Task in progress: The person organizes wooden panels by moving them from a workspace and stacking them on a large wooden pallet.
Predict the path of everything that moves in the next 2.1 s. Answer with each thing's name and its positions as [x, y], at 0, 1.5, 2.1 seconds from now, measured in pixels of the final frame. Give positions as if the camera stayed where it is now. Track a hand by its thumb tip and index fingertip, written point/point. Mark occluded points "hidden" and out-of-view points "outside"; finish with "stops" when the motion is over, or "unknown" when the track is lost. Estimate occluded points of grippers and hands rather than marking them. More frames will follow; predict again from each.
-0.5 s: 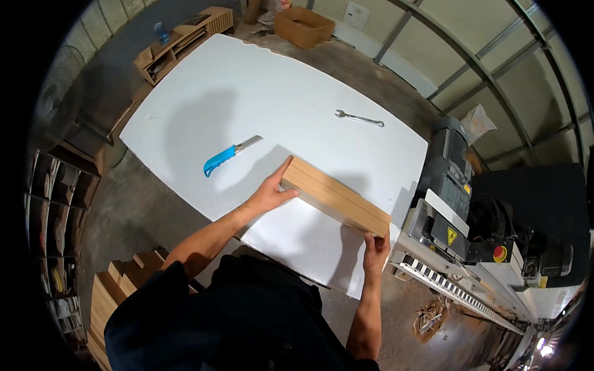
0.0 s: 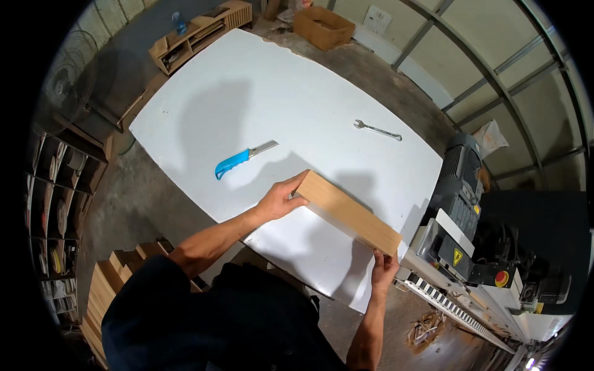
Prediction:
stack of light wooden panels: [348, 214] outside outside
left hand: [306, 202]/[307, 171] outside outside
right hand: [377, 250]/[386, 240] outside outside

